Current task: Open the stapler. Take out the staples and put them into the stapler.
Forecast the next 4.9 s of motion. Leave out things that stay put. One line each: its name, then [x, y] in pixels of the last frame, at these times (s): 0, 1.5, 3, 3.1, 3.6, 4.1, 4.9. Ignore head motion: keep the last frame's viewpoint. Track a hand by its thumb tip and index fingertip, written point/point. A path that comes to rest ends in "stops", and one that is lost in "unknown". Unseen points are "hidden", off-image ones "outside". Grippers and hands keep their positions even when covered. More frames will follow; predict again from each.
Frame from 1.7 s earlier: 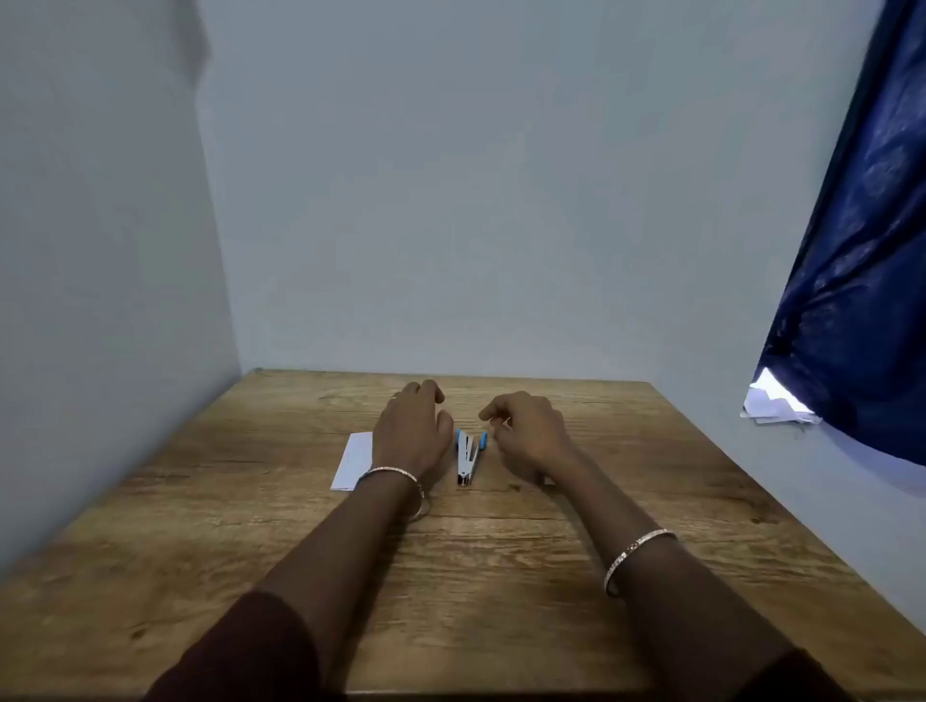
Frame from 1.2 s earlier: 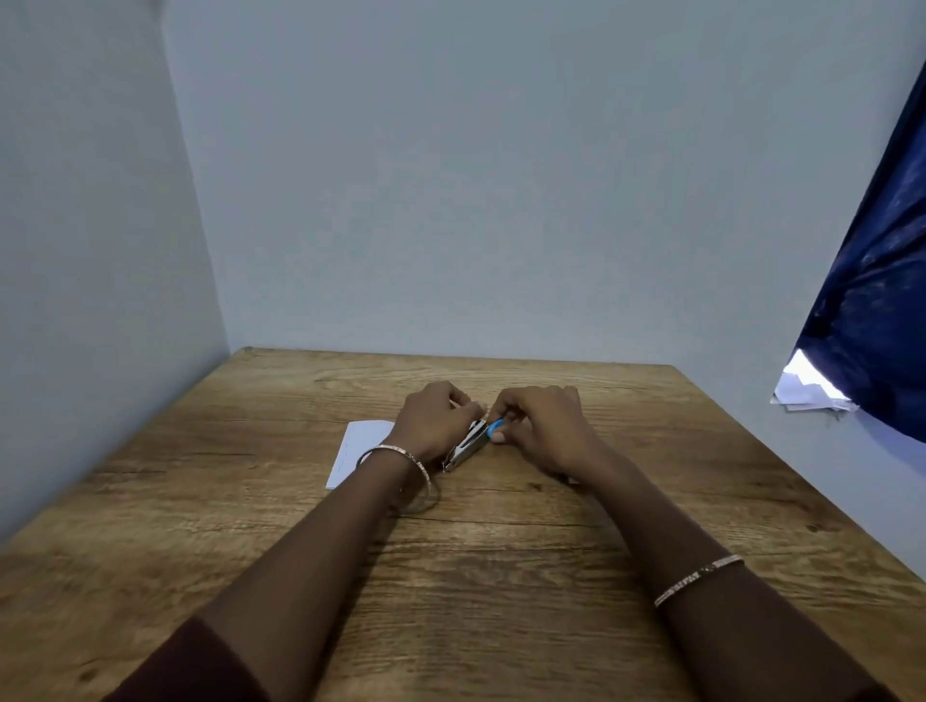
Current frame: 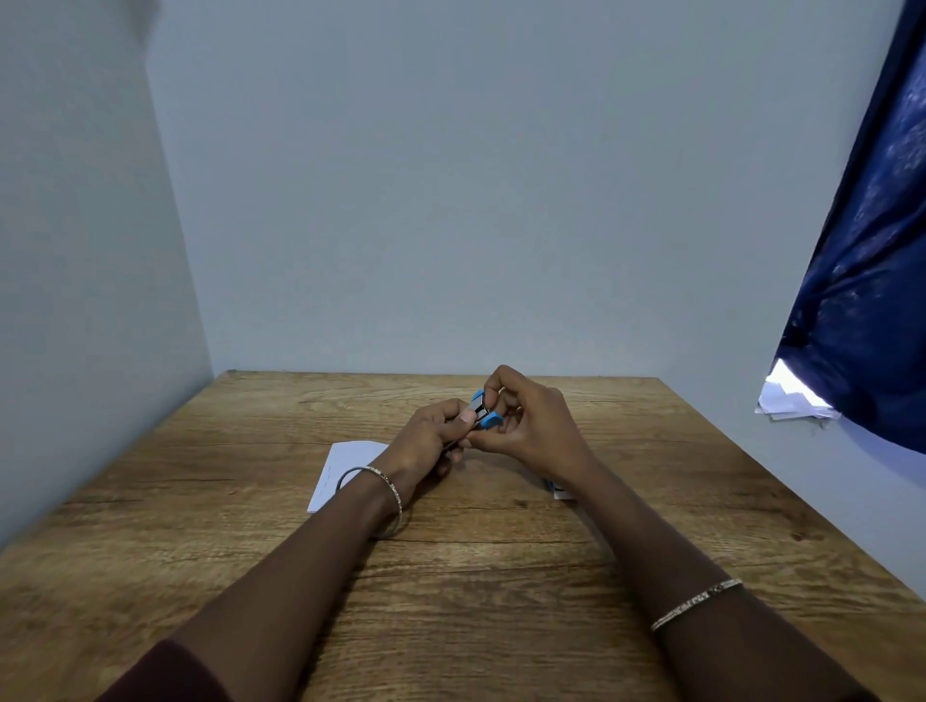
silver stapler with blue tips: [475, 421] [473, 411] [458, 451] [456, 450] [462, 445] [464, 418] [460, 429]
left hand: [474, 411]/[470, 434] [391, 334]/[479, 382] [464, 418]/[484, 422] [460, 420]/[479, 422] [470, 408]/[482, 430] [466, 374]/[483, 408] [463, 385]/[485, 407]
right hand: [464, 435]/[489, 407] [523, 382]/[520, 376] [467, 412]/[479, 410] [464, 415]/[478, 413] [477, 406]/[490, 397] [470, 398]/[497, 395] [469, 403]/[480, 393]

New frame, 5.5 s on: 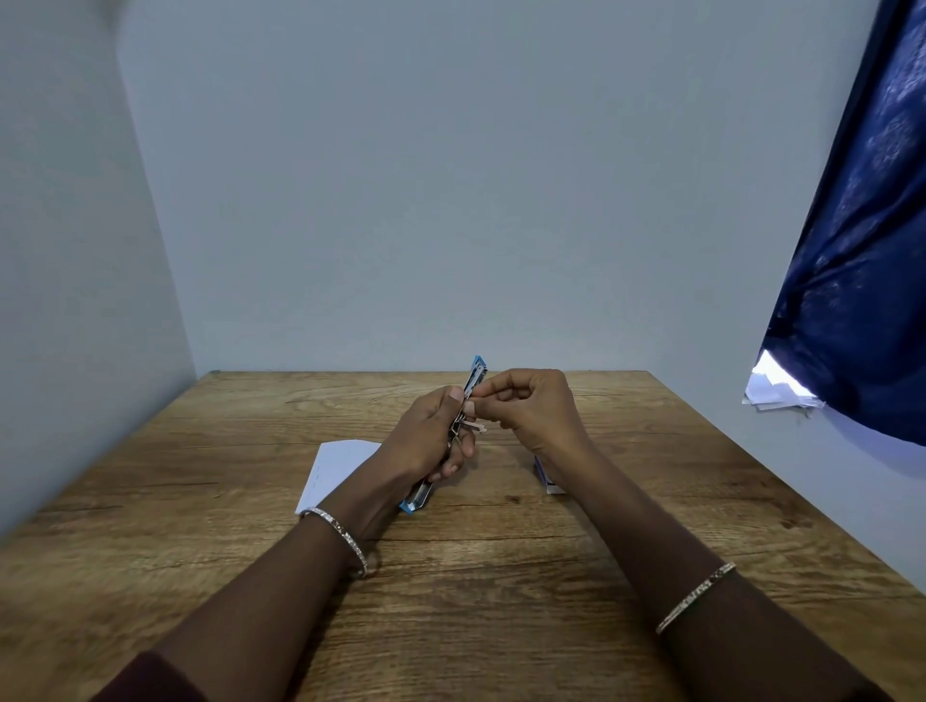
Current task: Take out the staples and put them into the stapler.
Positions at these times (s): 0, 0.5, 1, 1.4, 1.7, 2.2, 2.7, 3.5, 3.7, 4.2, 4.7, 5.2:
silver stapler with blue tips: [454, 430] [456, 436] [451, 436] [447, 436] [446, 436] [442, 439] [439, 442] [431, 440] [430, 439] [434, 438] [436, 442] [437, 445]
small blue and white staple box: [548, 479] [548, 479] [548, 479] [548, 479] [548, 479] [550, 465] [503, 398] [467, 391] [465, 388] [470, 391] [471, 397] [474, 404]
left hand: [459, 384]/[474, 414] [462, 393]/[482, 417] [454, 393]/[471, 430] [474, 401]/[470, 422] [467, 411]/[477, 409] [467, 407]/[474, 402] [472, 399]/[485, 393] [459, 383]/[449, 390] [453, 382]/[442, 391] [464, 384]/[458, 383] [463, 390]/[455, 387] [469, 395]/[456, 391]
right hand: [466, 408]/[477, 398] [472, 416]/[476, 411] [478, 414]/[481, 414] [546, 426]/[529, 417] [527, 438]/[522, 433] [547, 505]/[541, 457] [494, 430]/[493, 376] [478, 416]/[483, 391] [478, 414]/[488, 392] [492, 399]/[498, 397] [492, 409]/[492, 410] [491, 425]/[494, 424]

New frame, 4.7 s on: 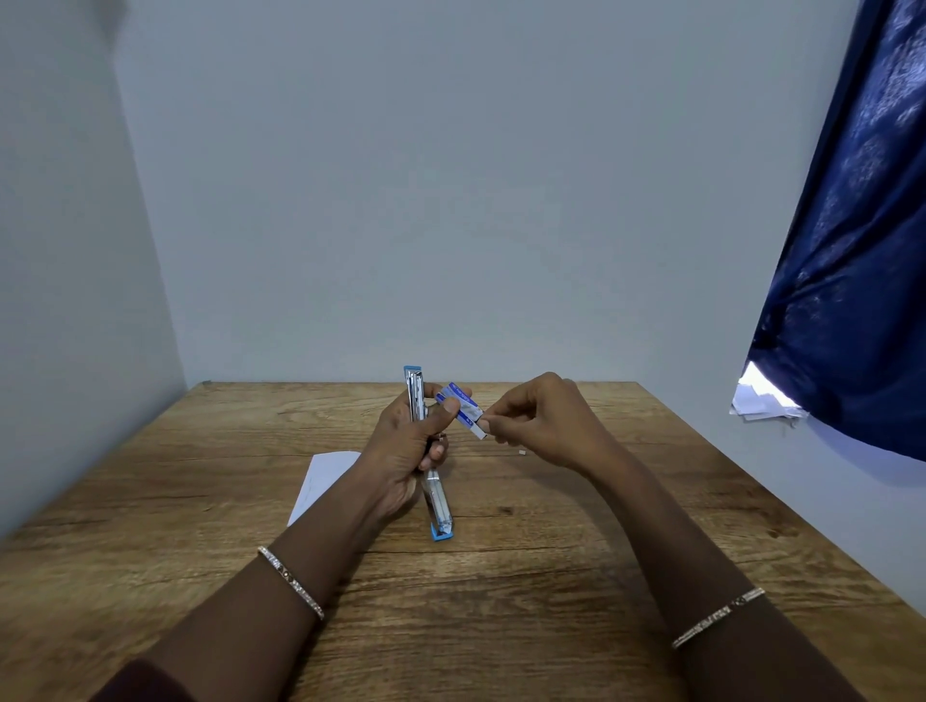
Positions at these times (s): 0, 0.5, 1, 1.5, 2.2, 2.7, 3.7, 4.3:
silver stapler with blue tips: [428, 454] [429, 457] [430, 458] [426, 459] [419, 456] [427, 462] [430, 476] [443, 470]
small blue and white staple box: [463, 410] [466, 416] [465, 416] [460, 414] [454, 406] [465, 410] [525, 478] [522, 483]
left hand: [456, 402]/[448, 399] [462, 407]/[448, 404] [461, 407]/[448, 406] [455, 404]/[443, 405] [442, 396]/[443, 387] [461, 404]/[462, 395] [433, 396]/[475, 429] [436, 393]/[469, 411]
right hand: [484, 421]/[484, 422] [483, 437]/[486, 437] [477, 441]/[488, 441] [481, 423]/[490, 423] [485, 425]/[483, 415] [473, 435]/[488, 408] [520, 512]/[530, 479] [469, 406]/[472, 398]

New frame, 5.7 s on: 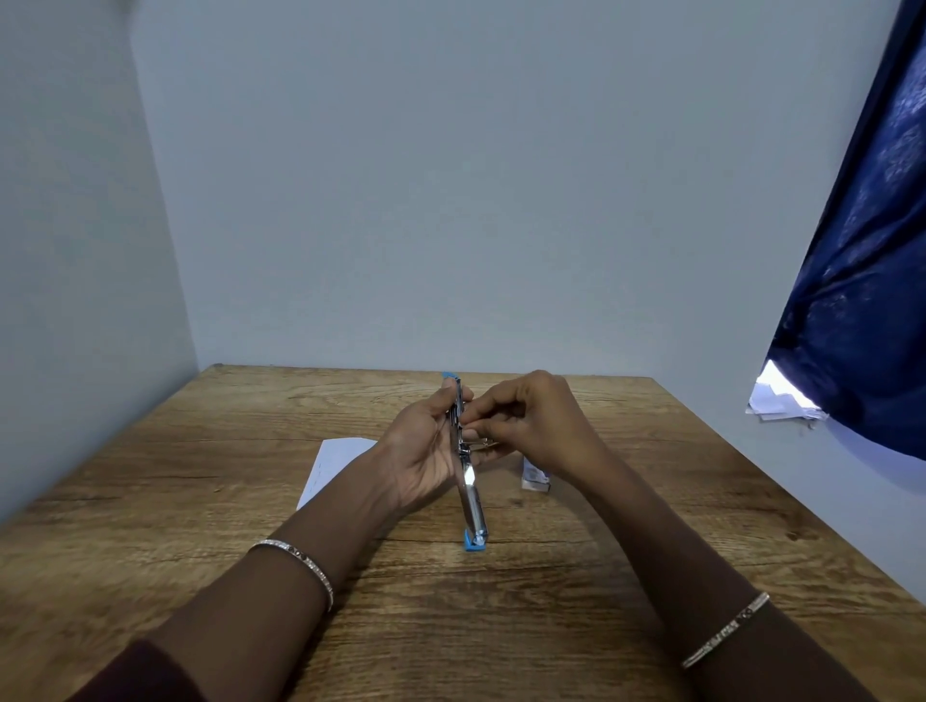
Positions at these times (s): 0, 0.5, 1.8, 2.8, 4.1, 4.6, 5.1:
silver stapler with blue tips: [463, 457] [467, 465] [460, 461] [451, 443] [456, 439] [458, 442] [475, 455]
left hand: [458, 382]/[478, 400] [465, 388]/[506, 404] [457, 412]/[487, 408] [435, 383]/[465, 384] [452, 373]/[482, 371] [452, 388]/[483, 380] [464, 403]/[499, 401]
right hand: [474, 428]/[468, 420] [471, 441]/[476, 423] [486, 381]/[489, 391] [491, 409]/[471, 389] [501, 412]/[462, 366] [493, 394]/[471, 368] [471, 408]/[469, 404]

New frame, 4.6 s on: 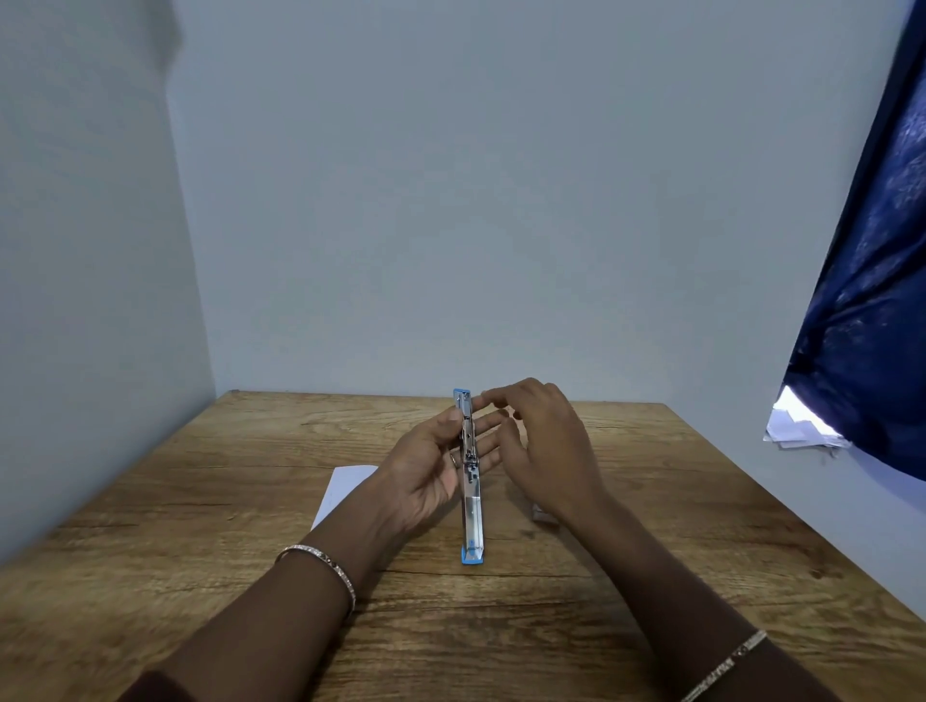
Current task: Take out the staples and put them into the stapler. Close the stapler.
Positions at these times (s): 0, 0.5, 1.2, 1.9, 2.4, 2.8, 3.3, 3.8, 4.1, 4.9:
silver stapler with blue tips: [470, 470] [488, 484] [487, 478] [493, 481] [489, 482] [472, 480] [464, 485] [477, 487] [476, 479] [459, 435]
left hand: [464, 415]/[495, 408] [476, 430]/[512, 429] [461, 434]/[488, 427] [468, 432]/[494, 435] [473, 432]/[506, 436] [470, 434]/[502, 442] [475, 442]/[507, 451] [471, 437]/[500, 450] [468, 432]/[499, 437] [439, 410]/[463, 403]
right hand: [505, 422]/[484, 396] [484, 436]/[482, 432] [481, 408]/[476, 415] [499, 439]/[474, 428] [508, 437]/[484, 425] [502, 437]/[476, 417] [529, 436]/[503, 415] [480, 426]/[483, 429] [500, 409]/[497, 416] [464, 458]/[470, 434]

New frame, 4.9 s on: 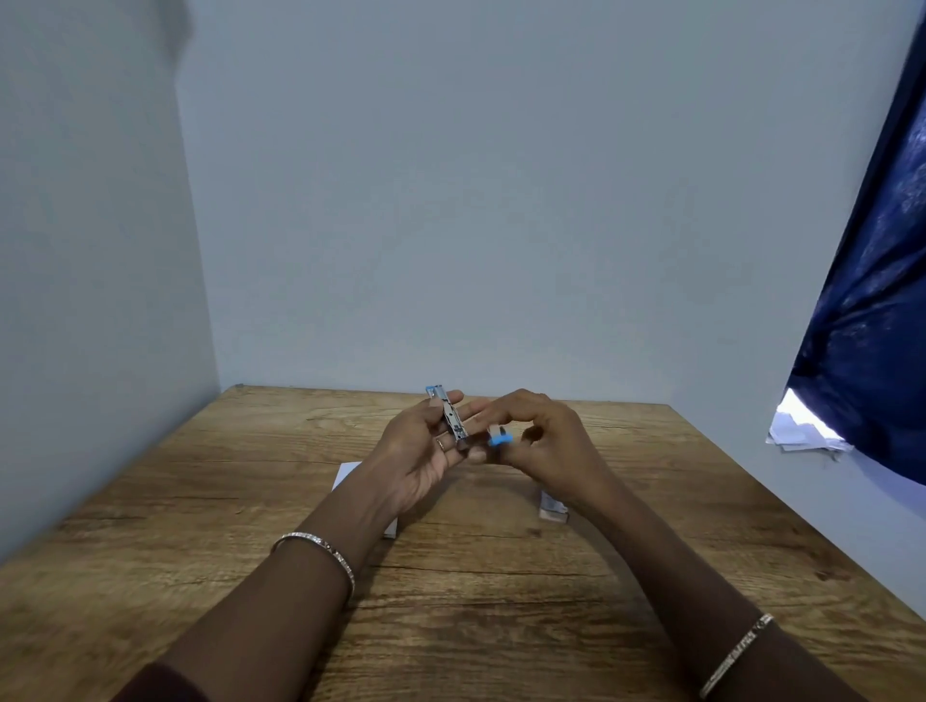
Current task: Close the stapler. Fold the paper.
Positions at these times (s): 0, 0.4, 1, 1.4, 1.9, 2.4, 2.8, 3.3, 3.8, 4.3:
silver stapler with blue tips: [464, 431] [485, 415] [494, 410] [498, 416] [468, 477] [458, 480] [486, 495] stops
white paper sheets: [356, 485] [356, 485] [356, 485] [356, 485] [353, 511] [351, 506] [412, 446] [481, 401] [469, 431] [477, 435]
left hand: [443, 406]/[467, 400] [470, 398]/[499, 395] [488, 386]/[500, 391] [442, 376]/[447, 396] [381, 465]/[364, 458] [366, 495]/[352, 459] [418, 406]/[406, 387] [455, 412]/[455, 410] [459, 403]/[455, 402] [464, 414]/[465, 391]
right hand: [469, 454]/[475, 430] [482, 425]/[495, 407] [490, 420]/[479, 413] [497, 409]/[479, 414] [471, 487]/[481, 480] [460, 471]/[483, 448] [451, 434]/[469, 399] [497, 404]/[505, 407] [496, 417]/[517, 397] [493, 419]/[495, 392]

